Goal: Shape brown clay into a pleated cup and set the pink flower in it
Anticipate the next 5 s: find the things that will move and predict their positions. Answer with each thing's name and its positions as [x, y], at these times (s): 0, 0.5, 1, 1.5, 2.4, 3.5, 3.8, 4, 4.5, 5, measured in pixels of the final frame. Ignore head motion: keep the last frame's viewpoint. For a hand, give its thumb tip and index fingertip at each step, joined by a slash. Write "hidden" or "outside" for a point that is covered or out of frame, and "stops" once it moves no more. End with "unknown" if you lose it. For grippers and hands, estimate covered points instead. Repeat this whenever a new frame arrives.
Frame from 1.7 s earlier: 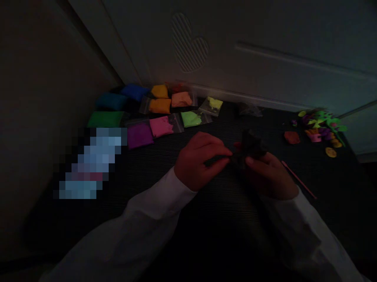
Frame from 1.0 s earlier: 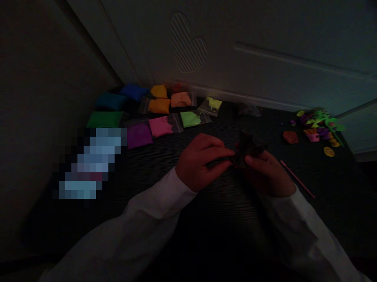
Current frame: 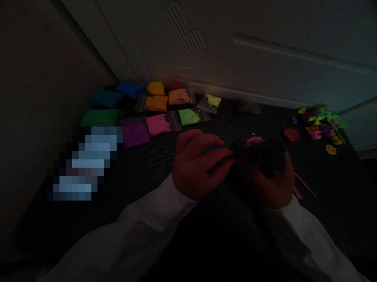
pleated brown clay piece: [262, 154] [260, 157] [260, 158] [258, 163] [259, 157] [257, 157] [257, 152] [253, 151] [246, 150] [243, 147]
right hand: [240, 166]/[254, 143] [239, 165]/[245, 148] [239, 165]/[248, 147] [242, 174]/[248, 154] [238, 165]/[249, 146] [237, 165]/[245, 147] [237, 163]/[244, 145] [236, 162]/[240, 147] [237, 163]/[237, 149] [238, 161]/[238, 151]

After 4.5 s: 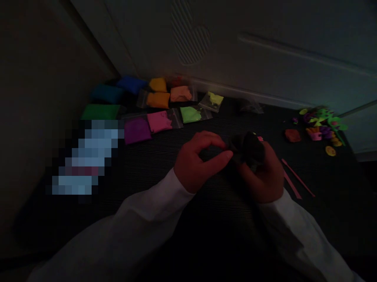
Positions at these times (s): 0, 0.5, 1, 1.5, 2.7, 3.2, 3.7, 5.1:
pleated brown clay piece: [247, 149] [245, 146] [242, 145] [234, 149] [237, 151] [239, 154] [238, 152] [246, 141]
left hand: [230, 154]/[227, 152] [230, 152]/[228, 150] [224, 143]/[222, 130] [224, 144]/[224, 139] [225, 145]/[223, 142] [228, 150]/[225, 145] [223, 151]/[227, 142] [230, 156]/[229, 137]
right hand: [237, 162]/[238, 148] [239, 160]/[240, 150] [237, 159]/[236, 149] [235, 161]/[234, 148] [241, 162]/[239, 151] [244, 163]/[240, 156] [242, 162]/[239, 154] [240, 154]/[242, 144]

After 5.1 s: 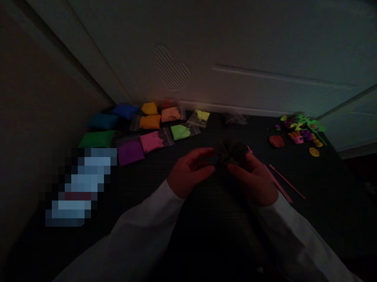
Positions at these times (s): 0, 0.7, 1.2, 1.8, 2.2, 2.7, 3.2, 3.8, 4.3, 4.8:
pleated brown clay piece: [230, 153] [208, 152] [211, 155] [210, 154] [210, 153] [210, 154] [208, 154] [200, 150] [186, 137] hidden
left hand: [217, 168]/[215, 150] [211, 158]/[211, 152] [214, 163]/[215, 157] [220, 168]/[215, 157] [219, 167]/[216, 157] [219, 169]/[215, 157] [218, 169]/[214, 158] [206, 155]/[204, 150] [189, 138]/[195, 133] unknown
right hand: [226, 166]/[227, 155] [228, 169]/[228, 156] [223, 174]/[221, 165] [231, 170]/[224, 161] [227, 171]/[221, 162] [227, 171]/[220, 164] [228, 171]/[220, 164] [226, 168]/[218, 161] [213, 167]/[213, 154] [206, 178]/[207, 164]

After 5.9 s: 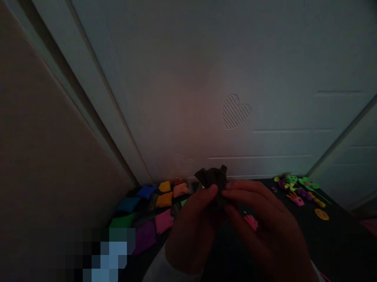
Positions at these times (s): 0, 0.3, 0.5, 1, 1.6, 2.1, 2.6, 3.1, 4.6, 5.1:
pleated brown clay piece: [214, 182] [215, 189] [217, 199] [218, 209] [221, 205] [210, 208] [212, 229] [205, 203] [212, 194] [216, 193]
left hand: [215, 185]/[220, 185] [221, 202]/[226, 197] [217, 220]/[226, 202] [224, 231]/[226, 210] [222, 229]/[228, 205] [227, 226]/[217, 199] [226, 213]/[218, 200] [225, 224]/[218, 200] [228, 209]/[222, 192] [231, 211]/[228, 196]
right hand: [229, 208]/[222, 197] [239, 217]/[226, 208] [249, 228]/[238, 218] [253, 241]/[238, 235] [264, 250]/[252, 242] [257, 254]/[246, 237] [264, 247]/[250, 235] [256, 243]/[254, 239] [244, 230]/[239, 219] [248, 230]/[240, 227]

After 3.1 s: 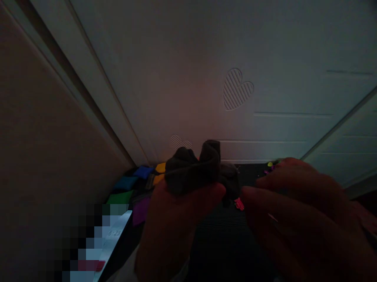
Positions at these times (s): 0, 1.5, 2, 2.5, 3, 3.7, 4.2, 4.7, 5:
pleated brown clay piece: [201, 171] [209, 165] [213, 163] [215, 159] [217, 162] [229, 168] [228, 168] [225, 177] [229, 183]
left hand: [222, 188]/[215, 170] [224, 178]/[219, 163] [227, 179]/[224, 167] [226, 175]/[226, 167] [224, 175]/[228, 169] [242, 189]/[239, 172] [242, 190]/[239, 177] [229, 195]/[230, 183] [228, 198]/[227, 192]
right hand: [250, 205]/[250, 199] [239, 197]/[234, 186] [243, 195]/[235, 194] [240, 195]/[232, 190] [241, 197]/[231, 194] [248, 193]/[251, 181] [246, 190]/[244, 182] [249, 199]/[255, 166] [242, 206]/[247, 190]

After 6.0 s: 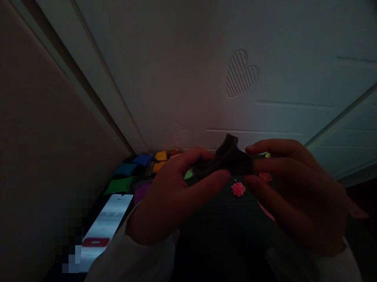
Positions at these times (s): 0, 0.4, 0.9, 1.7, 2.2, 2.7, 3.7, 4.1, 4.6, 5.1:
pleated brown clay piece: [227, 160] [225, 160] [227, 162] [239, 160] [240, 158] [211, 147] [231, 144] [232, 145] [232, 145] [237, 146]
left hand: [226, 172]/[223, 163] [228, 173]/[217, 160] [230, 180]/[219, 164] [221, 173]/[225, 159] [217, 174]/[218, 156] [204, 153]/[216, 146] [229, 164]/[224, 144] [228, 163]/[227, 147] [230, 165]/[226, 144] [233, 165]/[232, 145]
right hand: [247, 183]/[246, 172] [255, 177]/[269, 155] [253, 182]/[252, 162] [247, 177]/[245, 158] [246, 175]/[244, 160] [261, 160]/[259, 141] [235, 162]/[233, 160] [237, 161]/[235, 159] [241, 163]/[241, 154] [246, 165]/[249, 152]

